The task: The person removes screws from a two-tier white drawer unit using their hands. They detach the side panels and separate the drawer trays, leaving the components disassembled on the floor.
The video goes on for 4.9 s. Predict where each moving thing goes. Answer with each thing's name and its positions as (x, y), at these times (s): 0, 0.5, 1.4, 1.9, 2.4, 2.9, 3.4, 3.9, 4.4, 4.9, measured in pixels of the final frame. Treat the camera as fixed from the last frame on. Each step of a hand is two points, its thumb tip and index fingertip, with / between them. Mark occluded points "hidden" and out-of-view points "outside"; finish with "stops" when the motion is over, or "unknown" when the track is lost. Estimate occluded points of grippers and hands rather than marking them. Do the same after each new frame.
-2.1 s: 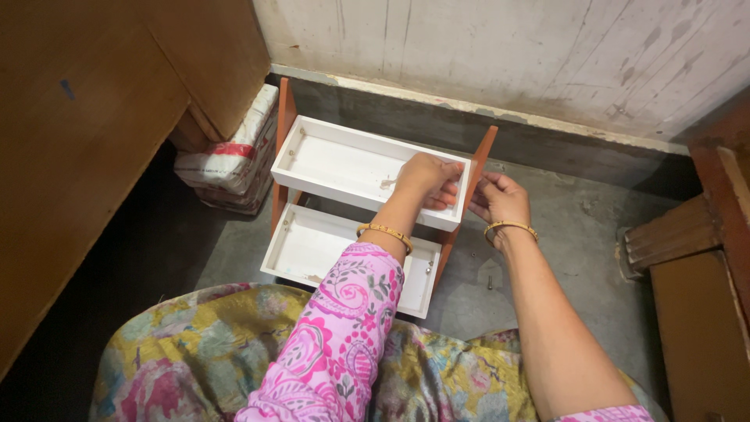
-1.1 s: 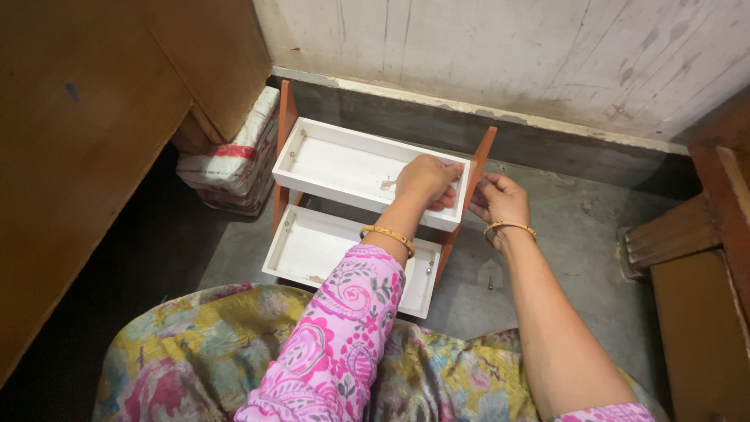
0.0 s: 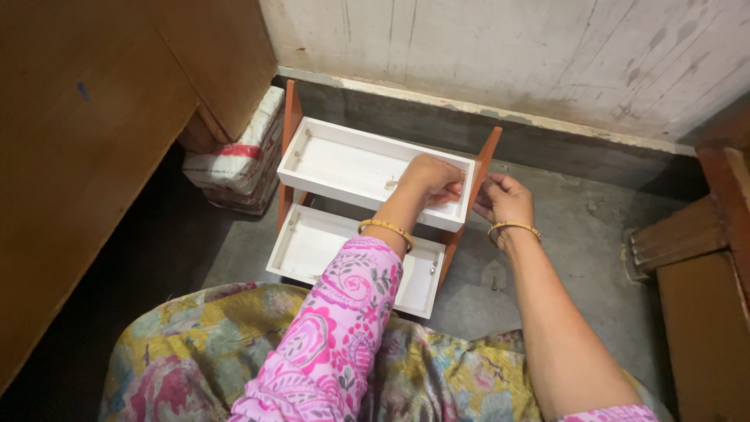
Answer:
small metal screw: hidden hidden hidden hidden hidden hidden hidden hidden (506, 226) (489, 260)
left hand: (465, 175)/(463, 179) (465, 168)/(458, 185) (466, 167)/(459, 182) (465, 168)/(462, 180) (465, 169)/(465, 174) (461, 168)/(463, 183) (457, 157)/(447, 172) (462, 159)/(462, 176) (525, 230)/(512, 236) (487, 264)/(473, 267)
right hand: (485, 178)/(481, 178) (485, 178)/(481, 178) (486, 180)/(481, 177) (485, 179)/(481, 178) (486, 179)/(481, 178) (486, 178)/(481, 178) (482, 178)/(477, 175) (483, 179)/(478, 177) (510, 221)/(508, 222) (492, 256)/(491, 259)

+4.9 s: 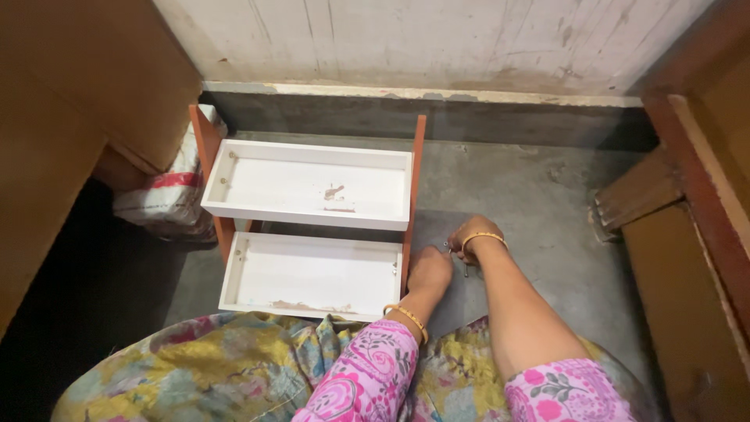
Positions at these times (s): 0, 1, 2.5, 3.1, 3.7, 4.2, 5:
left hand: (448, 253)/(436, 257) (152, 175)/(157, 175) (200, 185)/(212, 177) (191, 185)/(194, 183) (190, 183)/(192, 187) (208, 212)/(198, 178) (211, 222)/(197, 179)
right hand: (453, 243)/(452, 247) (182, 210)/(188, 187) (212, 186)/(219, 182) (213, 184)/(219, 183) (210, 186)/(218, 180) (211, 188)/(215, 179) (221, 189)/(221, 179)

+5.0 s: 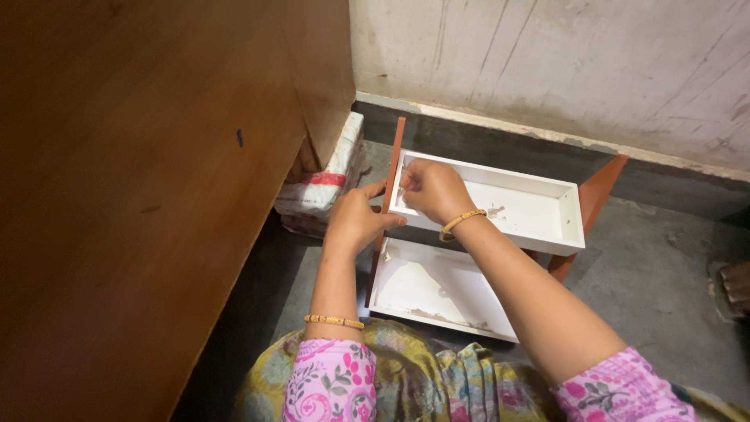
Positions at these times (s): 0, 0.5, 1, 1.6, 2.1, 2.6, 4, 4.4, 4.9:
left hand: (401, 226)/(390, 182) (401, 227)/(390, 184) (401, 227)/(391, 185) (400, 226)/(391, 183) (401, 226)/(390, 184) (402, 227)/(391, 183) (402, 227)/(390, 185) (402, 228)/(390, 184) (386, 205)/(391, 182)

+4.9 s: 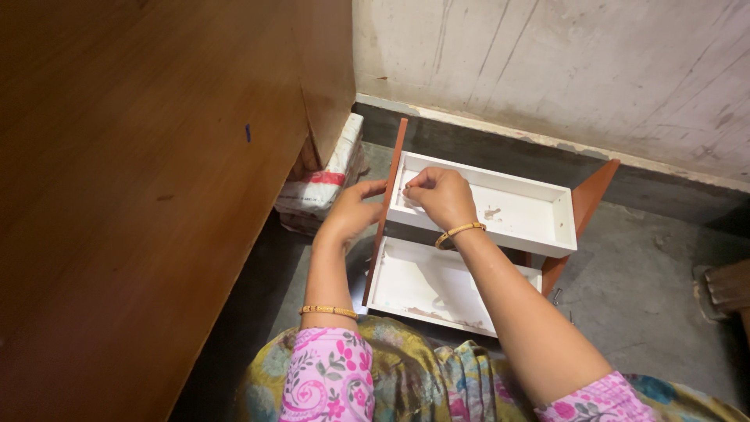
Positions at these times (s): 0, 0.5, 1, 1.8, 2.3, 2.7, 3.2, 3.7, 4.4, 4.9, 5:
small metal screw: hidden hidden (383, 184) (375, 179) (444, 196) (537, 250) (581, 303) hidden hidden hidden hidden
left hand: (386, 205)/(391, 182) (381, 189)/(386, 183) (383, 188)/(384, 184) (365, 173)/(373, 183) (438, 189)/(437, 192) (541, 260)/(544, 246) (528, 310)/(541, 302) (522, 302)/(531, 295) (472, 188)/(475, 178) (389, 163)/(392, 158) (390, 164)/(393, 159)
right hand: (409, 191)/(413, 191) (406, 184)/(414, 188) (409, 180)/(414, 179) (409, 189)/(413, 190) (454, 198)/(453, 196) (540, 249)/(524, 240) (586, 302)/(582, 301) (572, 304)/(572, 304) (511, 200)/(507, 191) (414, 168)/(410, 174) (408, 166)/(407, 176)

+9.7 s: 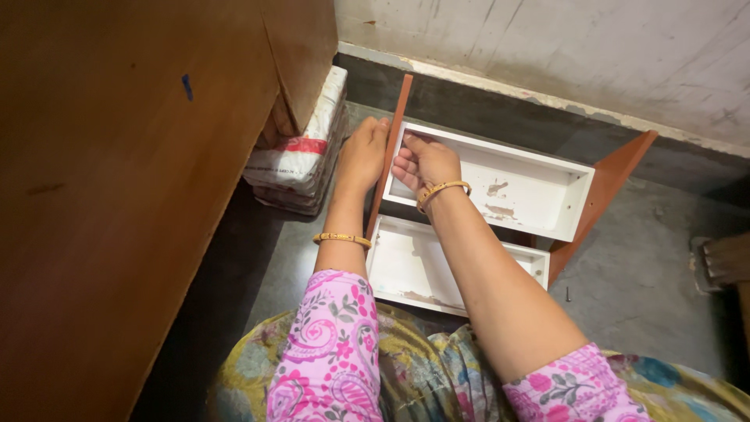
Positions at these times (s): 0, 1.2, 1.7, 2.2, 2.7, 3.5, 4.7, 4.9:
small metal screw: hidden hidden hidden hidden (395, 131) hidden (570, 281) (574, 281)
left hand: (383, 122)/(381, 134) (388, 120)/(385, 121) (388, 125)/(385, 125) (387, 122)/(388, 124) (392, 129)/(397, 122) (388, 123)/(387, 126) (556, 332)/(549, 300) (545, 358)/(552, 318)
right hand: (408, 134)/(406, 138) (410, 137)/(406, 144) (412, 135)/(409, 143) (407, 141)/(404, 146) (438, 148)/(431, 140) (431, 151)/(420, 136) (578, 273)/(568, 273) (589, 280)/(578, 268)

